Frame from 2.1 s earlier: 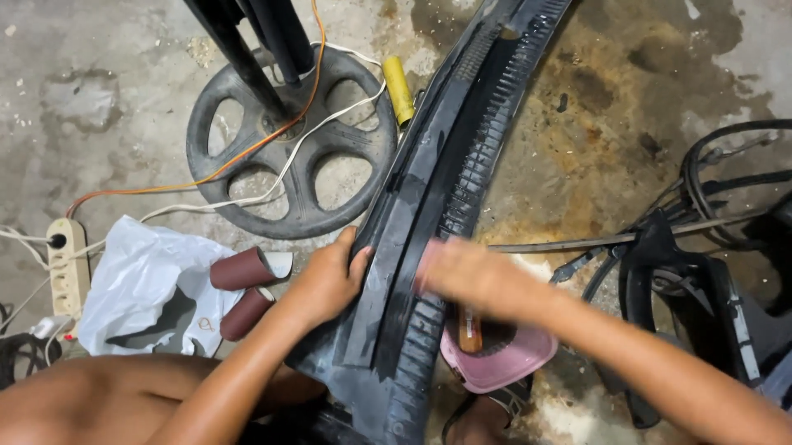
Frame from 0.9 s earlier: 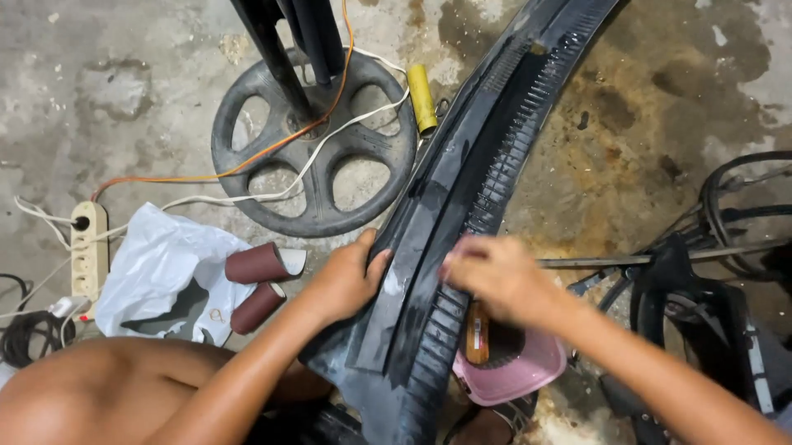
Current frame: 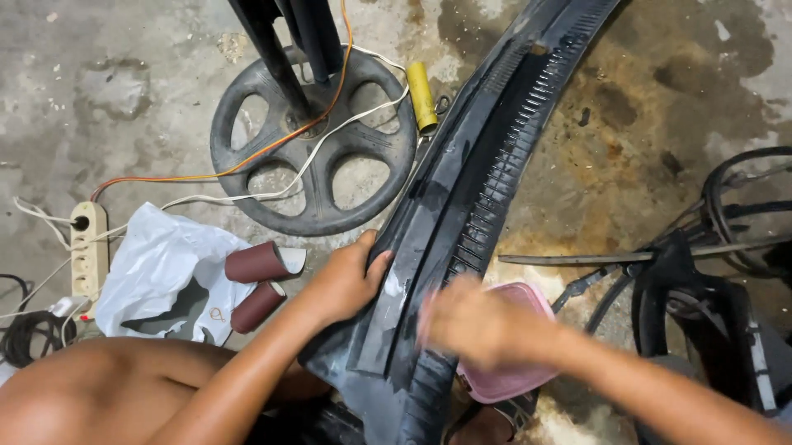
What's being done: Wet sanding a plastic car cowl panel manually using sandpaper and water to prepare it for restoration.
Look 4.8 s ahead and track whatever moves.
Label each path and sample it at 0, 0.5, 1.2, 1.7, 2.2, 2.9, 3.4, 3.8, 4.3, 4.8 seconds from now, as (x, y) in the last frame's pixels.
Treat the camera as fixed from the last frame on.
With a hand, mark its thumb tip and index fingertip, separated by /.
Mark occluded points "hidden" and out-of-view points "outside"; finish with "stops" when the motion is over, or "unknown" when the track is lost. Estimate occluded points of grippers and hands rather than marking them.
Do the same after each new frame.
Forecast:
long black plastic cowl panel: (468, 177) (469, 179) (469, 175) (465, 178) (467, 183) (471, 183) (471, 185) (473, 185) (460, 195) (469, 216)
small folded maroon sandpaper piece: (428, 315) (446, 278) (530, 225) (538, 343) (482, 356) (488, 372) (488, 389) (491, 404) (548, 336) (518, 319)
left hand: (389, 254)/(382, 248) (388, 249)/(381, 237) (397, 243)/(389, 232) (409, 256)/(398, 224) (418, 271)/(387, 235) (420, 271)/(388, 239) (420, 270)/(389, 239) (419, 269)/(391, 235) (409, 268)/(394, 231) (428, 295)/(409, 277)
right hand: (436, 335)/(428, 343) (466, 312)/(437, 300) (551, 221)/(534, 215) (514, 346)/(500, 296) (449, 382)/(437, 286) (460, 395)/(425, 324) (465, 418)/(433, 331) (466, 439)/(426, 348) (540, 336)/(503, 331) (504, 328)/(516, 312)

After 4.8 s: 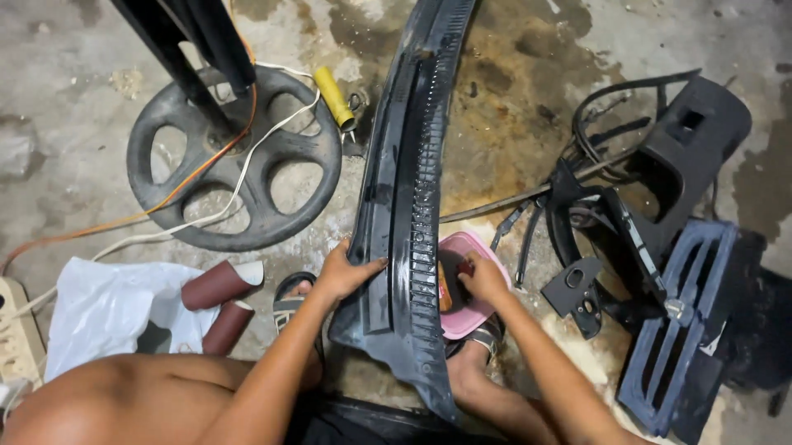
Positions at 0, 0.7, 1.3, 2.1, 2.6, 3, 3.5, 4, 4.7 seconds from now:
long black plastic cowl panel: (403, 185) (384, 186) (411, 177) (388, 191) (376, 192) stops
small folded maroon sandpaper piece: (467, 267) (462, 279) (467, 289) (376, 328) (380, 349) (381, 273) (370, 320) (376, 255) (374, 327)
left hand: (388, 260)/(367, 252) (366, 250)/(352, 254) (374, 261)/(382, 258) (339, 288)/(361, 295) (326, 282)/(356, 297) (324, 280)/(353, 295) (325, 280)/(358, 295) (331, 283)/(359, 297) (338, 286)/(357, 310)
right hand: (458, 278)/(464, 262) (454, 287)/(462, 275) (464, 298)/(464, 277) (385, 368)/(357, 340) (392, 387)/(365, 354) (386, 309)/(361, 279) (360, 318)/(377, 328) (358, 254)/(383, 265) (357, 327)/(384, 335)

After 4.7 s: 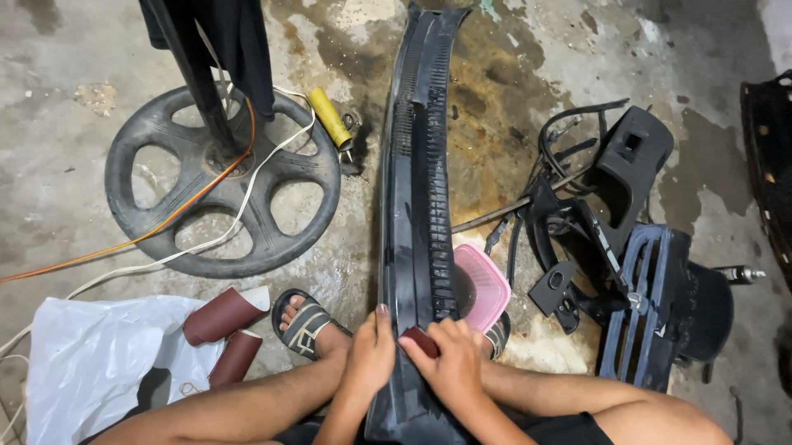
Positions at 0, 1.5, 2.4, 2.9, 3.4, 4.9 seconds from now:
small folded maroon sandpaper piece: (420, 341) (412, 322) (418, 380) (425, 392) (421, 391) (415, 408)
right hand: (403, 343)/(429, 348) (394, 324)/(420, 331) (403, 376)/(427, 389) (411, 392)/(442, 398) (407, 393)/(440, 398) (396, 414)/(434, 410)

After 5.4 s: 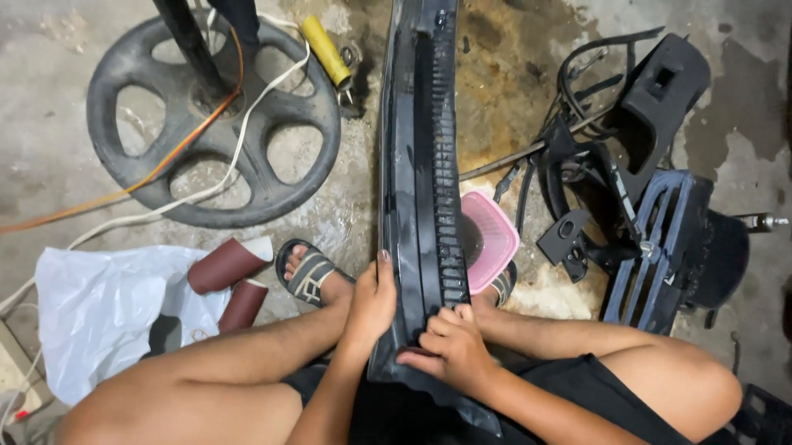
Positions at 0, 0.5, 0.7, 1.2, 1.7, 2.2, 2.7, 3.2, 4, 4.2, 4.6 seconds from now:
small folded maroon sandpaper piece: (416, 351) (416, 332) (423, 305) (426, 300) (424, 309) (421, 276) (412, 273) (413, 223) (421, 298) (413, 188) (426, 280)
right hand: (397, 357)/(435, 354) (398, 339)/(436, 336) (408, 313)/(440, 313) (411, 309)/(445, 312) (409, 315)/(445, 319) (404, 282)/(424, 286) (396, 277)/(423, 286) (398, 226)/(425, 237) (406, 307)/(434, 304) (398, 195)/(425, 208) (411, 287)/(444, 292)

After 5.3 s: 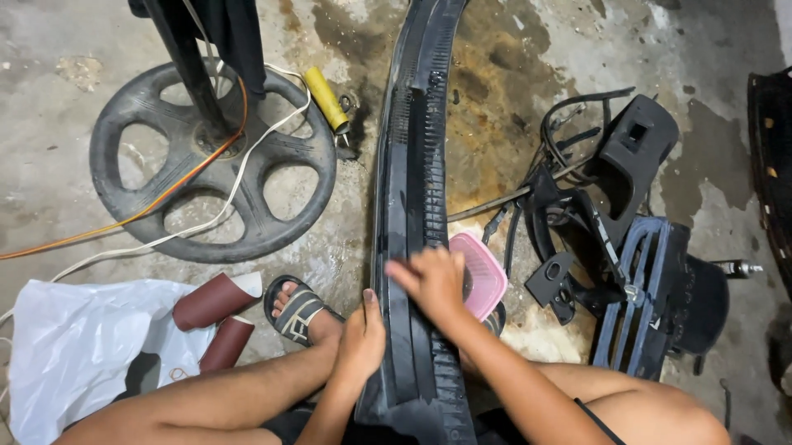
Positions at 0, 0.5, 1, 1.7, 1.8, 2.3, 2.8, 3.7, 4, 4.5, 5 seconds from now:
small folded maroon sandpaper piece: (402, 267) (412, 342) (408, 341) (410, 376) (411, 374) (407, 344) (410, 271) (419, 316) (420, 262) (417, 266) (415, 337)
left hand: (369, 288)/(387, 307) (363, 288)/(380, 337) (358, 288)/(373, 336) (363, 292)/(383, 317) (366, 295)/(384, 335) (360, 289)/(381, 309) (360, 286)/(375, 301) (371, 287)/(388, 313) (368, 287)/(390, 309) (370, 287)/(387, 320) (371, 290)/(389, 310)
right hand: (388, 271)/(421, 284) (396, 348)/(427, 353) (393, 344)/(423, 354) (395, 376)/(426, 384) (395, 379)/(429, 381) (393, 349)/(420, 358) (392, 272)/(417, 287) (405, 324)/(443, 325) (401, 266)/(440, 276) (400, 274)/(438, 282) (400, 345)/(435, 347)

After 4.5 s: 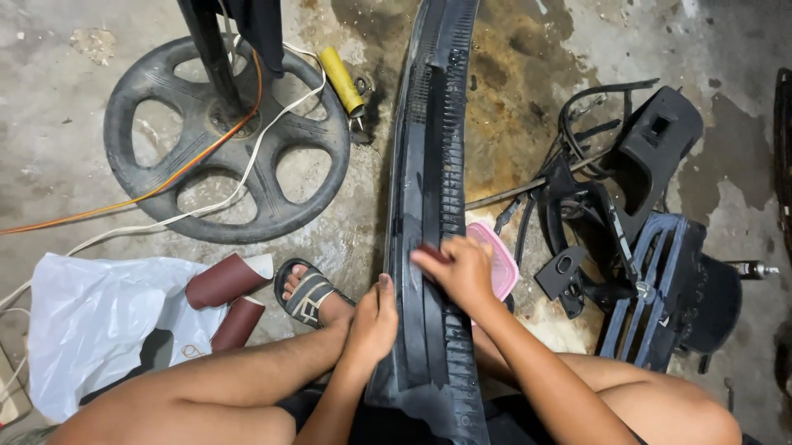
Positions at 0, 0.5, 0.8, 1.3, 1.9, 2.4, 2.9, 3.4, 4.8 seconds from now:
small folded maroon sandpaper piece: (431, 253) (426, 324) (421, 208) (420, 233) (417, 347) (420, 362) (418, 287) (420, 212) (466, 258)
left hand: (384, 273)/(399, 306) (384, 276)/(401, 297) (382, 275)/(402, 300) (383, 274)/(403, 300) (384, 272)/(402, 295) (381, 272)/(392, 321) (370, 273)/(396, 290) (375, 277)/(402, 295) (405, 273)/(400, 280)
right hand: (413, 260)/(451, 270) (411, 331)/(446, 334) (402, 215)/(432, 223) (405, 240)/(435, 248) (402, 350)/(438, 349) (402, 371)/(439, 366) (402, 289)/(430, 298) (403, 216)/(430, 225) (465, 264)/(467, 260)

